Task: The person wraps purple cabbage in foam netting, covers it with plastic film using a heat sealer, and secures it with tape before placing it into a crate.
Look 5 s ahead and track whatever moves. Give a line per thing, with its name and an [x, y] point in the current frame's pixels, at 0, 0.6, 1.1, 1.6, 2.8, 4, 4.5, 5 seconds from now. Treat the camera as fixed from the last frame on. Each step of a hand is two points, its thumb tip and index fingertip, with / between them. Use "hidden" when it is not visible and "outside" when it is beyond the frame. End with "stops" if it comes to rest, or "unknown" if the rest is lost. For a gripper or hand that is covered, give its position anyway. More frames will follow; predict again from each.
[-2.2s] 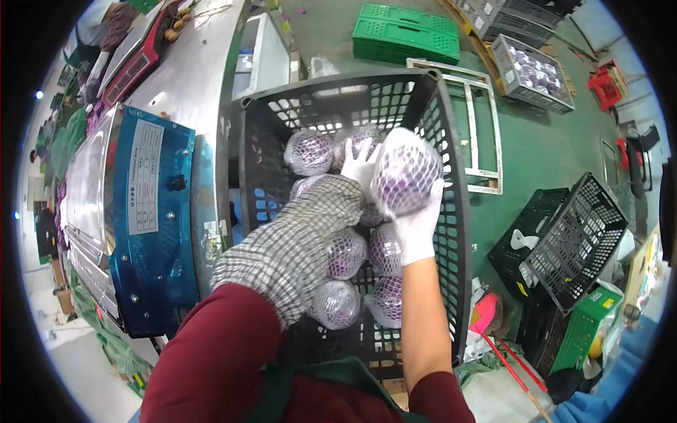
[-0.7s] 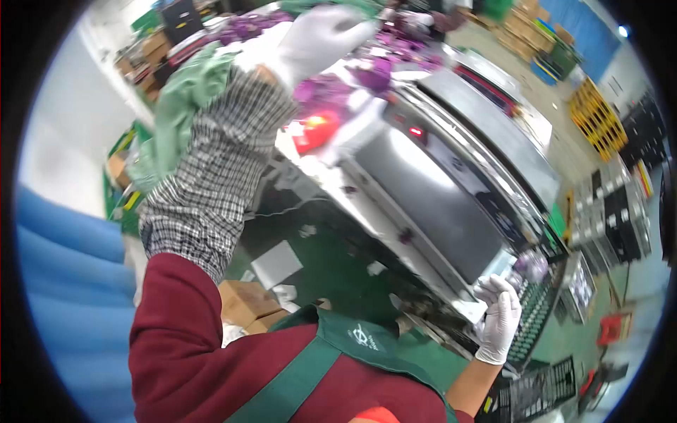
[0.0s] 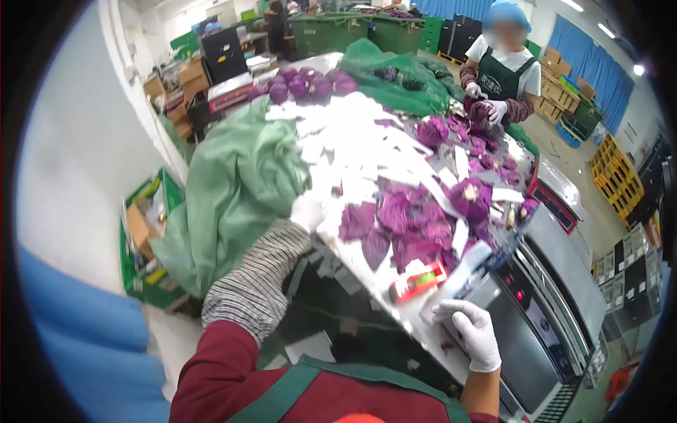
purple cabbage: [432, 132] [432, 132] [432, 132] [432, 132] [427, 139] [317, 160] [344, 270] [334, 265]
white foam net sleeve: hidden [291, 171] [378, 163] [412, 113] [431, 146] [318, 170] [353, 276] [339, 272]
left hand: [328, 204]/[329, 194] [313, 90]/[319, 95] [359, 112]/[370, 114] [374, 111]/[377, 112] [418, 123]/[416, 133] [337, 143]/[347, 156] [343, 245]/[362, 263] [321, 248]/[347, 248]
right hand: [452, 318]/[444, 305] [403, 136]/[401, 133] [366, 114]/[370, 116] [390, 109]/[389, 111] [452, 139]/[447, 146] [324, 148]/[342, 135] [421, 258]/[406, 252] [347, 317]/[334, 310]

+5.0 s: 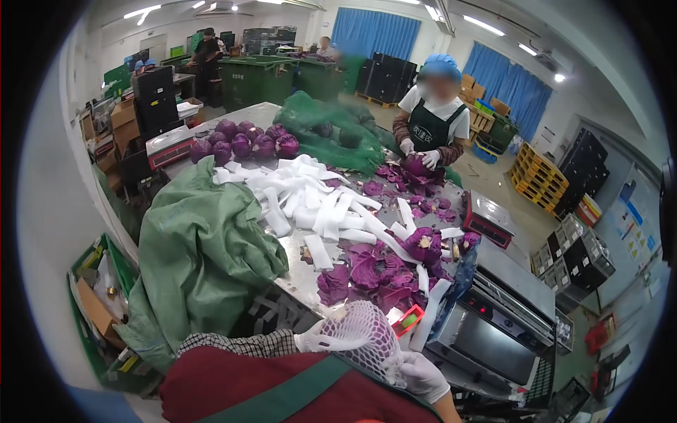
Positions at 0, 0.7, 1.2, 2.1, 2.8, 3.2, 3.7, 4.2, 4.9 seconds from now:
purple cabbage: [362, 333] [372, 269] [508, 291] [527, 276] [528, 275] [528, 275] [534, 277] [502, 345] [492, 363]
white foam net sleeve: [361, 336] [381, 277] [504, 296] [525, 279] [526, 277] [526, 277] [532, 278] [499, 346] [489, 364]
clear plastic film: hidden hidden hidden hidden [522, 307] [556, 262] [539, 277] [514, 337] [504, 358]
left hand: [342, 322]/[358, 315] [380, 296]/[386, 278] [502, 270]/[517, 277] [530, 253]/[523, 248] [496, 288]/[487, 287] [538, 237]/[539, 234] [540, 268]/[532, 263] [509, 319]/[504, 339] [470, 321]/[468, 332]
right hand: [403, 366]/[386, 366] [432, 299]/[422, 302] [539, 292]/[531, 287] [545, 269]/[535, 271] [546, 324]/[547, 330] [588, 276]/[585, 272] [556, 273]/[545, 273] [528, 365]/[527, 362] [547, 366]/[541, 372]

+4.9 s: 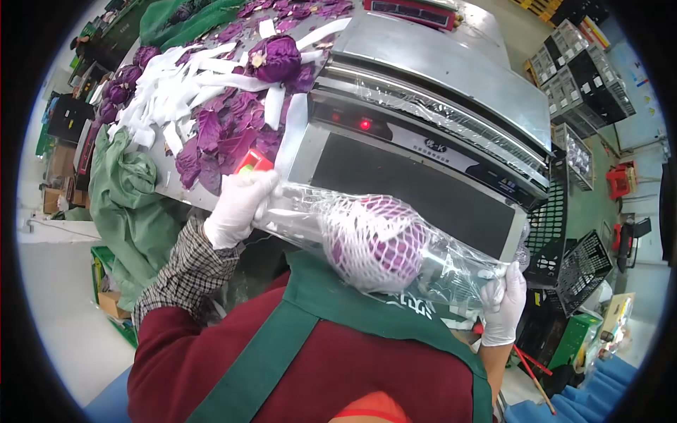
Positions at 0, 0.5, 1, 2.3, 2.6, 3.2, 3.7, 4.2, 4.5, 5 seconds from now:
purple cabbage: [376, 242] [370, 264] [273, 321] [218, 351] [223, 338] [231, 317] [207, 257] [209, 237] [208, 234] [212, 233]
white foam net sleeve: [376, 242] [370, 265] [278, 320] [225, 349] [229, 335] [236, 315] [211, 257] [213, 238] [212, 235] [217, 233]
clear plastic film: [379, 245] [396, 265] [262, 350] [198, 365] [204, 348] [213, 325] [194, 260] [196, 235] stops
red tape dispenser: [252, 166] [252, 166] [252, 166] [252, 166] [252, 166] [252, 166] [252, 166] [250, 180] [250, 180] [234, 176]
left hand: [272, 172]/[276, 194] [368, 213]/[389, 232] [250, 303]/[295, 310] [169, 354]/[201, 310] [206, 354]/[204, 299] [209, 326]/[211, 268] [170, 243]/[202, 228] [195, 218]/[211, 215] [196, 212]/[212, 217] [200, 210]/[219, 214]
right hand: [518, 263]/[503, 275] [501, 265]/[490, 281] outside [171, 327]/[172, 323] [184, 318]/[180, 305] [191, 282]/[195, 255] [231, 211]/[234, 213] [228, 195]/[230, 199] [236, 197]/[237, 198] [226, 203]/[224, 204]

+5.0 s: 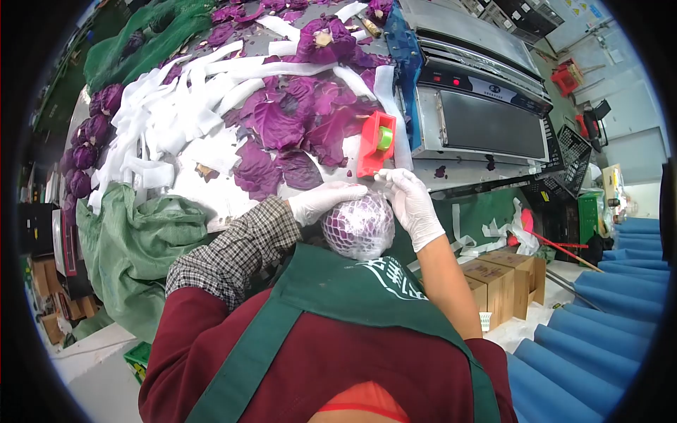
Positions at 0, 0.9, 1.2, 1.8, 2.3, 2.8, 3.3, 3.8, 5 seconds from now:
purple cabbage: [359, 222] [365, 224] [367, 225] [360, 226] [358, 239] [363, 239] [353, 239] [354, 239] [515, 262]
white foam net sleeve: [359, 222] [365, 224] [367, 225] [360, 226] [358, 239] [363, 239] [353, 239] [354, 239] [515, 262]
clear plastic film: [359, 222] [365, 224] [367, 225] [360, 226] [358, 239] [363, 239] [353, 239] [354, 239] [515, 262]
red tape dispenser: [377, 145] [381, 155] [381, 155] [381, 157] [376, 156] [376, 155] [376, 156] [375, 160] [383, 160]
left hand: [367, 189]/[374, 191] [375, 187]/[384, 195] [377, 189]/[385, 194] [371, 196]/[377, 199] [375, 214]/[378, 211] [374, 219]/[369, 207] [366, 218]/[366, 207] [371, 214]/[370, 210] [529, 260]/[529, 234]
right hand: [392, 171]/[388, 174] [387, 204]/[387, 209] [378, 211]/[395, 215] [386, 198]/[384, 182] [385, 193]/[384, 179] [378, 195]/[376, 183] [379, 201]/[382, 184] [368, 197]/[375, 184] [537, 239]/[520, 235]

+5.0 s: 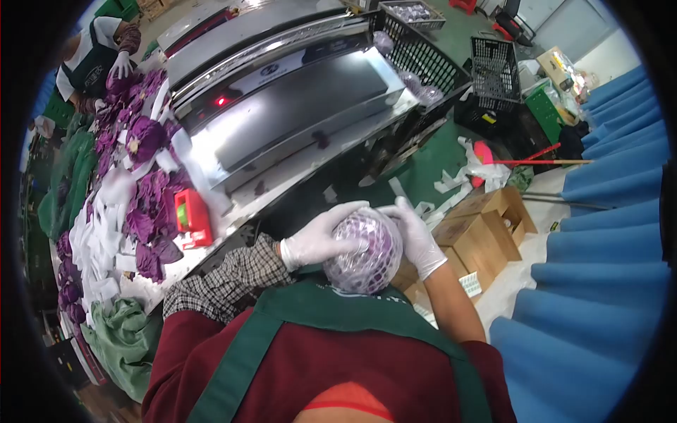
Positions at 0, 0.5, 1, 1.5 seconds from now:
purple cabbage: [362, 251] [413, 139] [444, 73] [402, 53]
white foam net sleeve: [362, 251] [413, 139] [444, 73] [402, 53]
clear plastic film: [362, 251] [413, 139] [444, 73] [402, 53]
left hand: [363, 246]/[365, 205] [387, 112]/[394, 119] [433, 40]/[424, 48] [408, 54]/[398, 67]
right hand: [398, 200]/[372, 207] [440, 146]/[435, 112] [468, 68]/[447, 67] [409, 46]/[416, 54]

